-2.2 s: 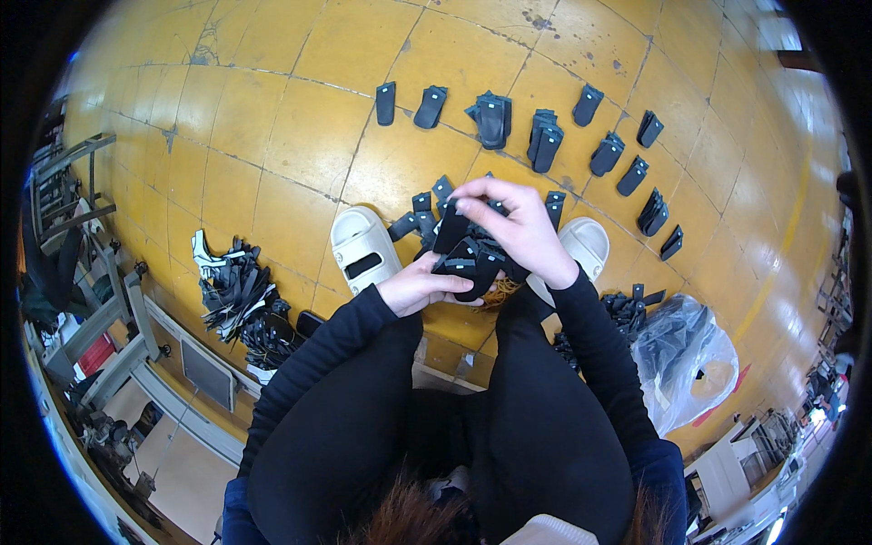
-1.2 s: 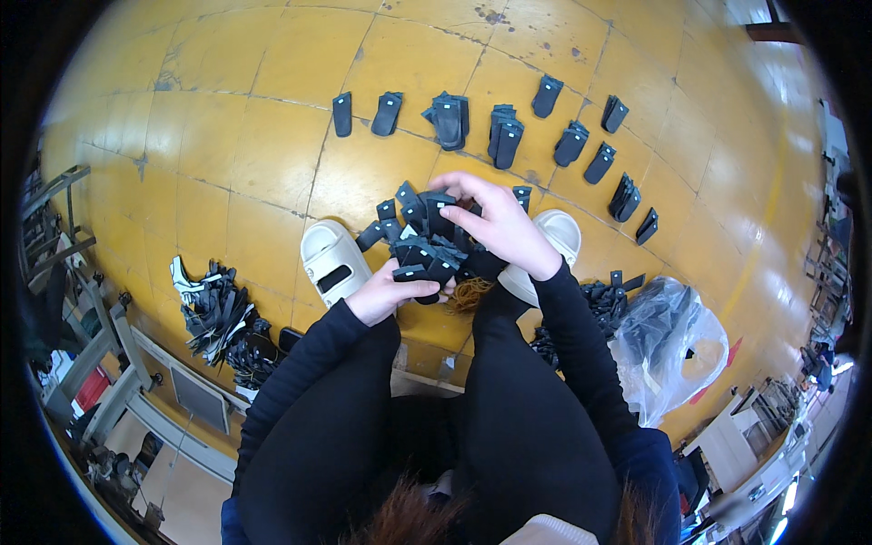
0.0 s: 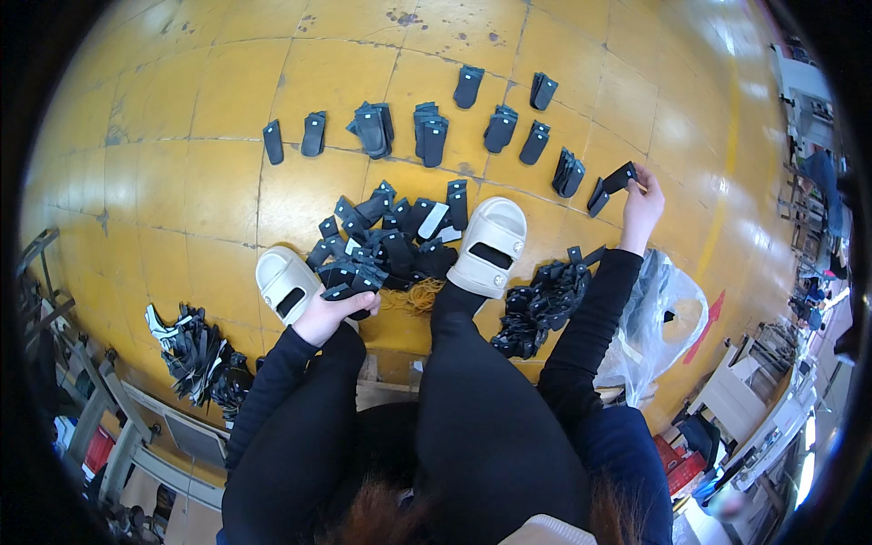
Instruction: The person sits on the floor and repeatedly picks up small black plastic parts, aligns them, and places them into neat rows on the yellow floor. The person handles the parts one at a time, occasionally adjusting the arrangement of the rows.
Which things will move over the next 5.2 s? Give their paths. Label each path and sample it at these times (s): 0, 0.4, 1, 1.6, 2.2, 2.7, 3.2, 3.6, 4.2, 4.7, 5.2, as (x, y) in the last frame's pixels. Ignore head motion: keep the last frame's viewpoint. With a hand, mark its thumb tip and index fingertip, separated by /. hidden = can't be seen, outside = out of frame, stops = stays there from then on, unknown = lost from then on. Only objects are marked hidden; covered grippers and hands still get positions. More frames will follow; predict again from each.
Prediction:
bunch of black flat parts: (352, 281) (357, 281) (356, 285) (338, 272) (331, 258) (320, 253) (323, 256) (323, 252) (332, 259) stops
black flat part with sticker: (619, 178) (655, 184) (574, 111) (425, 66) (452, 84) (452, 84) hidden hidden hidden hidden hidden
black flat part with sticker: hidden hidden hidden (344, 288) (340, 275) (350, 276) (468, 89) stops
black flat part with sticker: hidden hidden hidden hidden hidden hidden hidden hidden (359, 261) (360, 260) (477, 208)
left hand: (371, 298)/(374, 301) (376, 300)/(379, 298) (322, 269)/(381, 271) (292, 257)/(354, 250) (303, 256)/(353, 231) (333, 262)/(343, 236) (337, 263)/(343, 239) (333, 261)/(334, 240) (357, 267)/(349, 243) (347, 264)/(343, 242) (346, 270)/(352, 255)
right hand: (633, 182)/(637, 168) (666, 191)/(671, 181) (584, 113)/(588, 103) (440, 60)/(437, 48) (396, 150)/(389, 140) (355, 266)/(351, 249) (479, 87)/(476, 69) (477, 91)/(477, 75) (380, 249)/(377, 239) (374, 251)/(372, 240) (487, 205)/(489, 198)

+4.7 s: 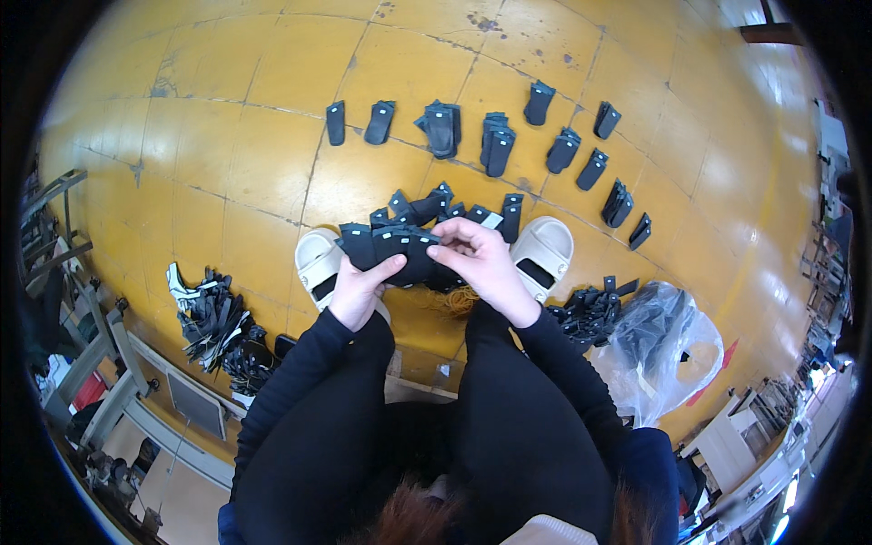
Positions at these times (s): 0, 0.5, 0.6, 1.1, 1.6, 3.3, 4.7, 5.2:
black flat part with sticker: (420, 258) (531, 224) (531, 224) (621, 219) (617, 236) (486, 77) stops
black flat part with sticker: hidden hidden hidden hidden hidden hidden (381, 254) (398, 259)
left hand: (400, 259)/(398, 236) (398, 264)/(406, 250) (399, 265)/(406, 251) (354, 237)/(399, 246) (368, 239)/(402, 244) (344, 238)/(412, 239) (418, 281)/(420, 252) (418, 287)/(417, 254)
right hand: (431, 250)/(430, 240) (539, 223)/(541, 216) (537, 225)/(540, 218) (629, 228)/(633, 225) (617, 245)/(615, 243) (474, 143)/(472, 130) (429, 249)/(426, 240) (400, 267)/(397, 255)

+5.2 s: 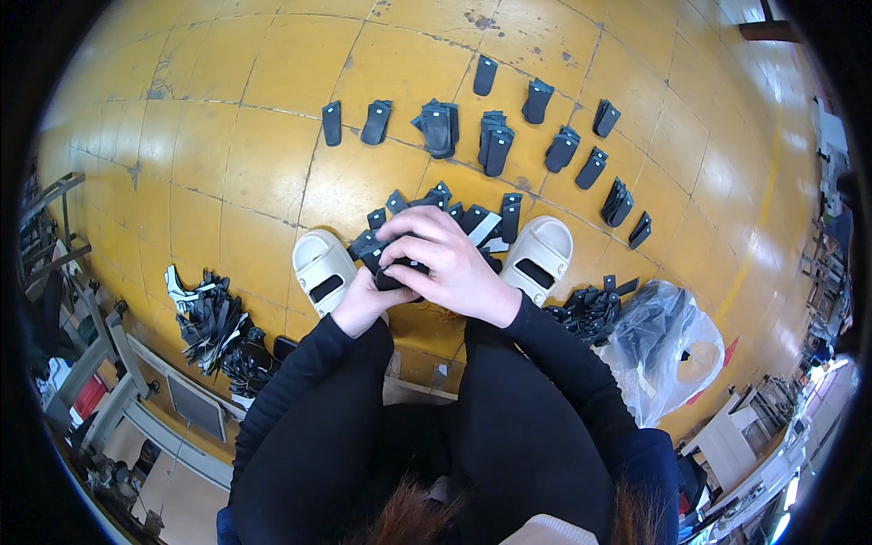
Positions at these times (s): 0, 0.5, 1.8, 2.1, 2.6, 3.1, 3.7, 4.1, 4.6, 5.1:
bunch of black flat parts: (388, 267) (400, 265) (393, 255) (394, 263) (408, 264) (415, 284) (409, 278) (406, 278) (414, 278) (404, 247)
black flat part with sticker: (395, 262) (501, 164) (496, 151) stops
black flat part with sticker: hidden hidden hidden hidden hidden hidden hidden hidden (414, 237) (498, 64)
left hand: (416, 289)/(415, 255) (414, 288)/(422, 261) (407, 267)/(408, 246) (405, 267)/(410, 253) (420, 285)/(418, 256) (427, 301)/(427, 270) (429, 299)/(417, 228) (424, 299)/(422, 256) (419, 294)/(426, 268) (403, 279)/(416, 263)
right hand: (398, 270)/(394, 257) (515, 160)/(514, 144) (424, 262)/(436, 257) (426, 260)/(436, 261) (438, 243)/(439, 226) (417, 259)/(419, 249) (420, 264)/(423, 256) (410, 280)/(406, 268) (420, 258)/(422, 247) (495, 75)/(510, 42)

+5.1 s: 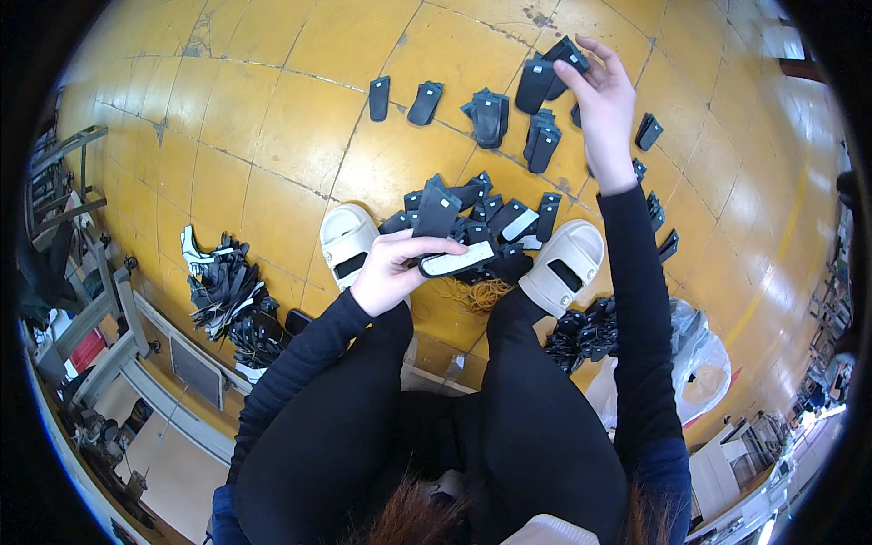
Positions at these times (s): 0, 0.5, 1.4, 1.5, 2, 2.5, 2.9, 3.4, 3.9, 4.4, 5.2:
bunch of black flat parts: (444, 232) (445, 237) (449, 250) (436, 240) (427, 232) (442, 250) (434, 243) (418, 240) (421, 236) (426, 242) (425, 245)
black flat part with sticker: (564, 63) (544, 63) stops
black flat part with sticker: (436, 211) (437, 219) (511, 176) (507, 201) (454, 241) (452, 255) hidden hidden hidden hidden hidden
black flat part with sticker: hidden hidden hidden hidden hidden hidden hidden hidden hidden (490, 215) (464, 233)
left hand: (439, 264)/(455, 249) (436, 269)/(456, 254) (441, 251)/(446, 234) (432, 238)/(434, 222) (430, 236)/(435, 222) (440, 249)/(461, 242) (428, 240)/(449, 234) (418, 248)/(433, 230) (427, 238)/(435, 221) (432, 242)/(448, 228) (430, 242)/(445, 227)
right hand: (556, 73)/(574, 43) (547, 65)/(553, 45) (527, 174)/(529, 149) (520, 200)/(520, 174) (472, 229)/(470, 209) (471, 235)/(468, 215) (464, 244)/(468, 232) (449, 264)/(451, 257) (459, 269)/(463, 262) (500, 214)/(496, 193) (479, 226)/(474, 205)

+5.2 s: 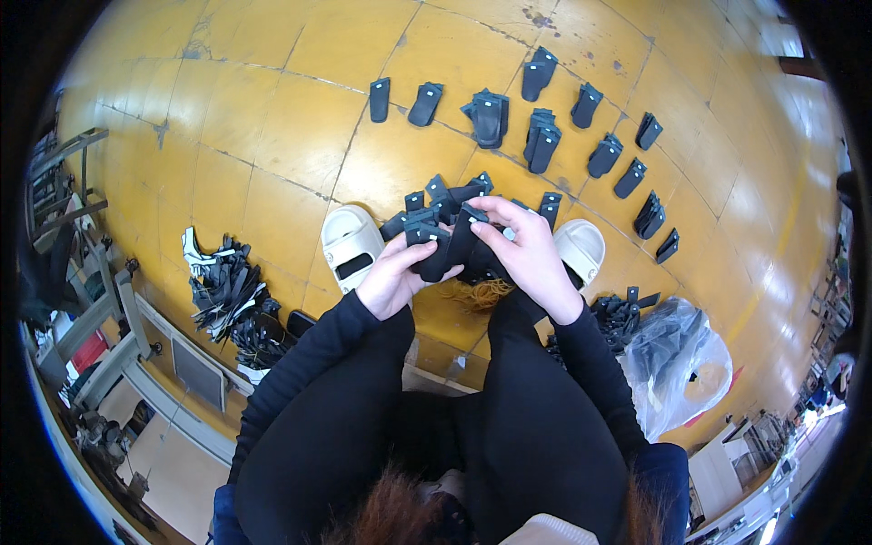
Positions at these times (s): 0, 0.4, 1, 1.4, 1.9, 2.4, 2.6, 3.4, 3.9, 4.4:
bunch of black flat parts: (426, 245) (413, 225) (356, 199) (379, 231) (405, 228) (435, 232) (445, 246) (451, 253) (445, 249) (441, 247)
black flat part with sticker: (465, 233) (442, 198) (372, 159) stops
black flat part with sticker: hidden hidden (362, 207) (395, 244) (423, 242) (564, 177) (618, 219) (478, 204) (618, 186) (660, 297)
left hand: (431, 242)/(446, 227) (416, 224)/(428, 210) (352, 196)/(370, 182) (378, 238)/(399, 218) (387, 224)/(421, 213) (425, 229)/(451, 223) (437, 242)/(459, 238) (450, 254)/(455, 246) (429, 243)/(440, 229) (427, 244)/(437, 228)
right hand: (480, 226)/(475, 205) (479, 218)/(477, 190) (491, 231)/(484, 208) (421, 236)/(416, 209) (429, 238)/(431, 215) (575, 176)/(573, 171) (624, 212)/(623, 205) (485, 213)/(490, 187) (621, 187)/(623, 175) (671, 299)/(670, 294)

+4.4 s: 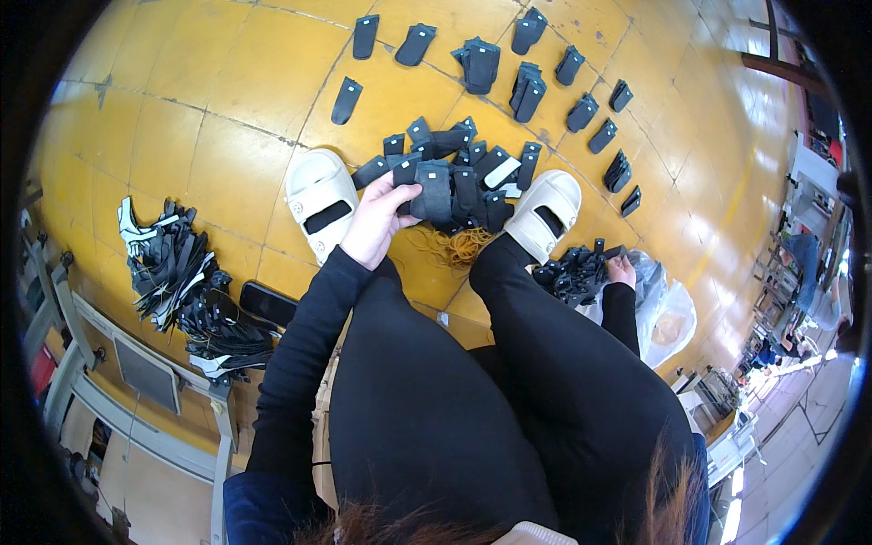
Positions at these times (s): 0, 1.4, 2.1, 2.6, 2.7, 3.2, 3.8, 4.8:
black flat part with sticker: hidden hidden hidden (461, 159) (457, 148) (454, 160) (454, 149) (497, 127)
left hand: (416, 187)/(425, 170) (424, 182)/(424, 164) (436, 192)/(443, 177) (431, 189)/(437, 179) (431, 189)/(437, 178) (429, 190)/(436, 181) stops
right hand: (626, 255)/(625, 250) (469, 209)/(451, 199) (484, 188)/(463, 164) (487, 186)/(465, 167) (482, 186)/(462, 163) (485, 179)/(461, 171) (486, 177)/(462, 164) (496, 162)/(493, 141)

